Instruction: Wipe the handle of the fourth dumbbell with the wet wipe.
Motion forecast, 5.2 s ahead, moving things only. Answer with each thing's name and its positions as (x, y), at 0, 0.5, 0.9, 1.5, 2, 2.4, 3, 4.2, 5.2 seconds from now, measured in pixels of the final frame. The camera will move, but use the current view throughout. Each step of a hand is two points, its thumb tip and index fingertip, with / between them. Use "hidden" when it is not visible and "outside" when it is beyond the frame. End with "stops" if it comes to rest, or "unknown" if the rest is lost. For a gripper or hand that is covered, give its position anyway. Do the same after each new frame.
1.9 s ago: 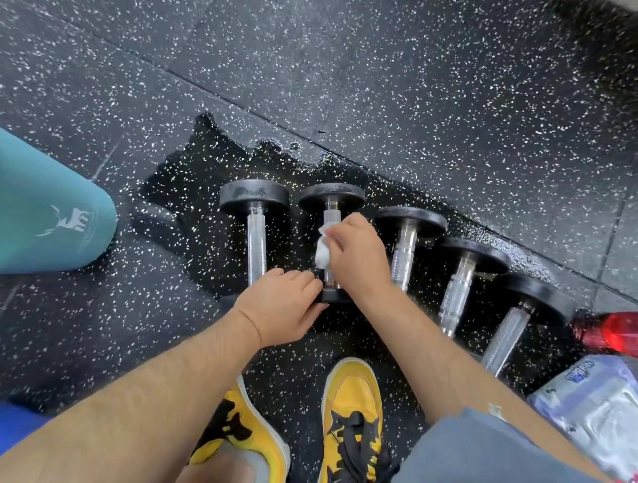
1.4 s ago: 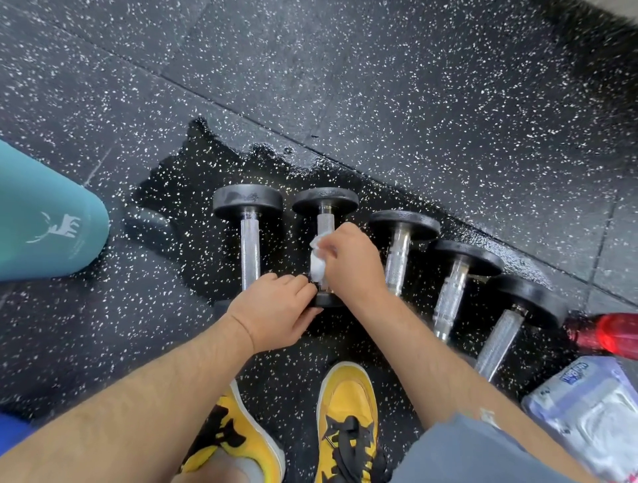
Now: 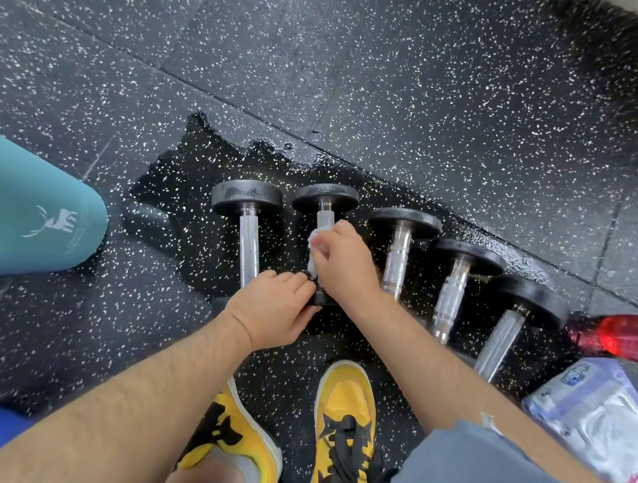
white wet wipe: (315, 249) (313, 259) (320, 259) (334, 255) (337, 249) (331, 268) (318, 264) (327, 274) (332, 276)
right hand: (317, 245)/(311, 247) (318, 261)/(311, 263) (328, 249)/(325, 249) (347, 251)/(342, 252) (347, 247)/(338, 246) (341, 265)/(343, 265) (318, 255)/(315, 250) (342, 276)/(319, 284) (351, 274)/(328, 286)

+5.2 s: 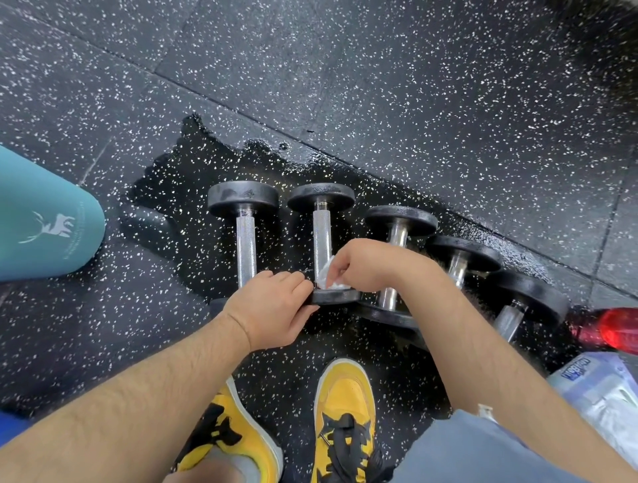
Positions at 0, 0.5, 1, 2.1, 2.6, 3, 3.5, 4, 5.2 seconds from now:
white wet wipe: (329, 276) (324, 282) (330, 215) (308, 240) (307, 218) (307, 217) (305, 218) (303, 218) (330, 221)
left hand: (314, 305)/(299, 300) (313, 306)/(301, 296) (315, 306)/(301, 299) (298, 311)/(300, 297) stops
right hand: (348, 273)/(325, 285) (321, 274)/(308, 280) (328, 211)/(333, 212) (311, 228)/(310, 236) (316, 218)/(317, 224) (317, 216)/(315, 231) (311, 220)/(310, 227) (315, 240)/(312, 233) (331, 218)/(321, 229)

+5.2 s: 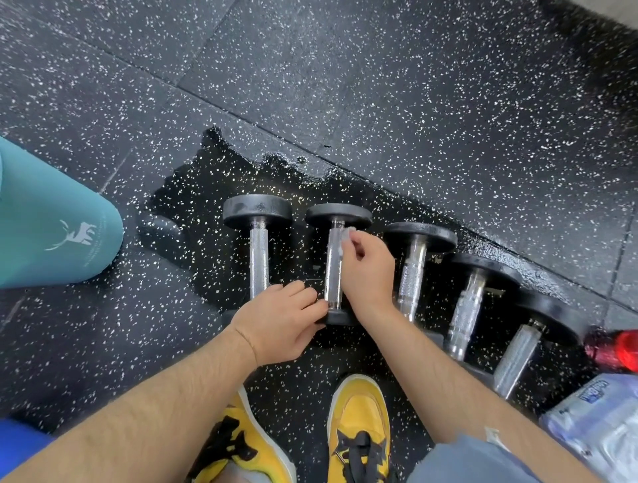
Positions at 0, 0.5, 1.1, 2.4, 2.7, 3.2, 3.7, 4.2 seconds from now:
white wet wipe: (348, 236) (347, 254) (330, 256) (319, 267) (325, 263) (346, 259) (345, 274) (325, 265)
right hand: (349, 233)/(339, 244) (350, 250)/(347, 250) (332, 263)/(325, 261) (325, 270)/(320, 276) (328, 270)/(321, 264) (356, 261)/(353, 256) (350, 271)/(350, 276) (334, 261)/(326, 263)

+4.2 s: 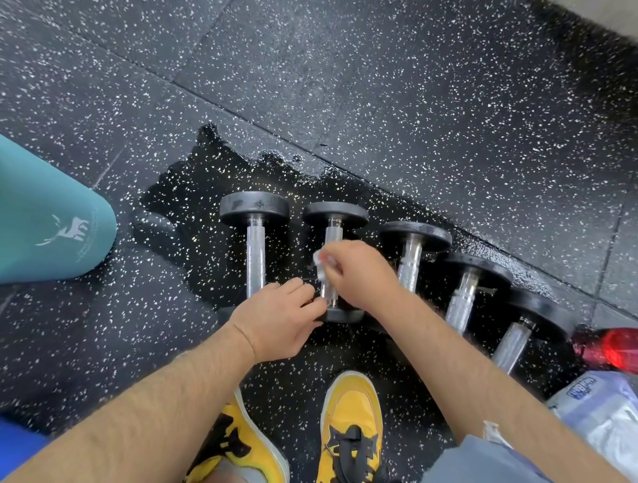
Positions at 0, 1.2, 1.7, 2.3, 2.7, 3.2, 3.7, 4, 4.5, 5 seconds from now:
white wet wipe: (320, 263) (327, 299) (334, 299) (342, 298) (343, 295) (339, 296) (328, 285) (349, 285) (343, 290) (331, 293)
right hand: (329, 259)/(321, 261) (339, 297)/(323, 301) (324, 296)/(321, 310) (359, 298)/(343, 297) (350, 289)/(333, 285) (343, 306)/(340, 285) (315, 290)/(343, 281) (336, 290)/(350, 269) (351, 286)/(342, 281) (331, 293)/(333, 292)

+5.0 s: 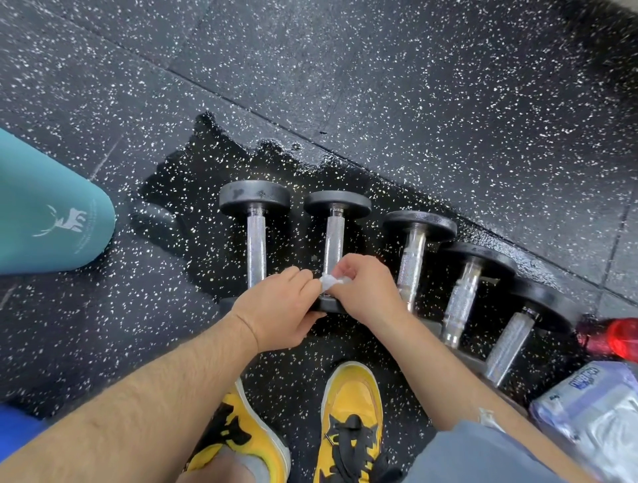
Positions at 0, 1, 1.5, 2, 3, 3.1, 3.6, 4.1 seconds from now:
white wet wipe: (331, 282) (340, 276) (340, 271) (335, 270) (341, 261) (337, 260) (328, 256) (322, 244)
right hand: (331, 283)/(333, 281) (354, 272)/(342, 265) (350, 275)/(336, 272) (343, 272)/(343, 262) (342, 267)/(339, 266) (336, 271)/(331, 269) (329, 255)/(337, 262) (324, 236)/(331, 244)

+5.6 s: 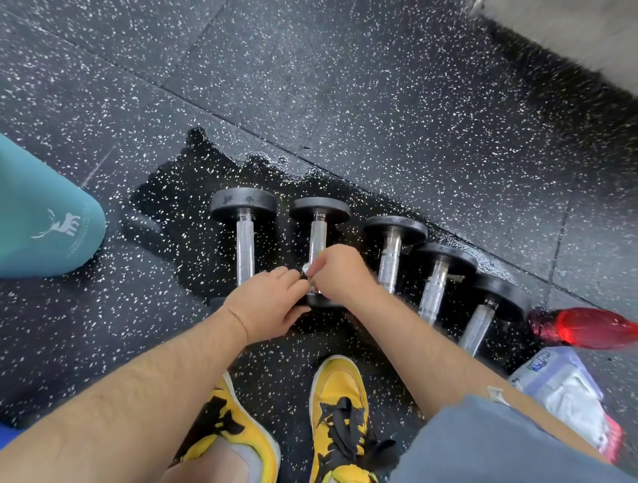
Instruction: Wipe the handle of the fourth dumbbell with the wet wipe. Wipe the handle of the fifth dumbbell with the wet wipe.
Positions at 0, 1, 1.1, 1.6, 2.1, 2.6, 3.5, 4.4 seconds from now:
white wet wipe: (307, 270) (235, 227) (231, 220) (229, 223) (234, 227) (234, 220) (231, 226) (232, 231)
left hand: (303, 311)/(298, 296) (272, 299)/(221, 283) (277, 300)/(229, 284) (268, 304)/(227, 287) (272, 303)/(232, 289) (270, 306)/(231, 289) (269, 307)/(233, 284) (270, 308)/(235, 284)
right hand: (317, 273)/(310, 277) (252, 232)/(251, 234) (252, 233)/(253, 235) (245, 231)/(248, 234) (248, 225)/(246, 225) (250, 215)/(248, 225) (247, 223)/(248, 231) (242, 227)/(241, 232)

